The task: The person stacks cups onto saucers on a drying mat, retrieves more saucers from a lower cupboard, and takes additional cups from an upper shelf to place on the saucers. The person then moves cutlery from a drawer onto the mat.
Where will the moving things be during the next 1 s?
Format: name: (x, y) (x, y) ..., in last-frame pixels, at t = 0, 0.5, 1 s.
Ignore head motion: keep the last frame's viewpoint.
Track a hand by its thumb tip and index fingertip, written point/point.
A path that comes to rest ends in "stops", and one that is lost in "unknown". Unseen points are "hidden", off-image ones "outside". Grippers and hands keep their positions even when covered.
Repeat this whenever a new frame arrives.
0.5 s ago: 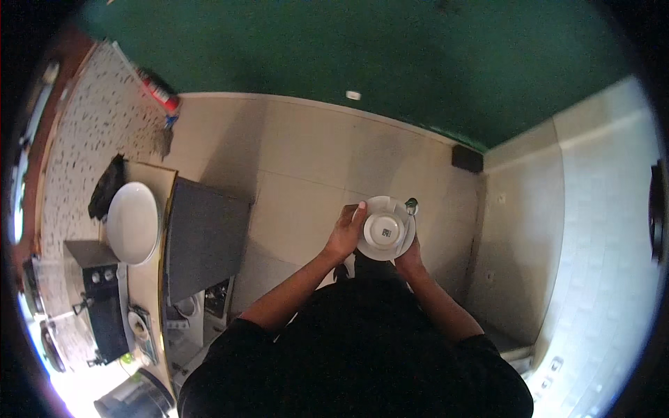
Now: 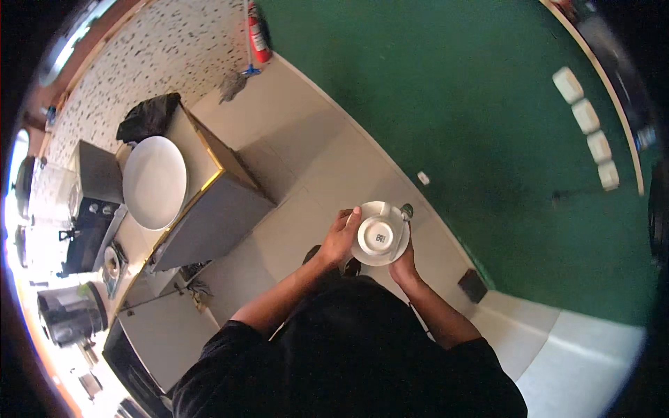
white cup and saucer set with spoon: (379, 233) (323, 117) (257, 55)
left hand: (356, 208)/(361, 218) (293, 97)/(306, 112) (232, 50)/(245, 61)
right hand: (399, 226)/(394, 216) (337, 108)/(335, 107) (264, 42)/(259, 50)

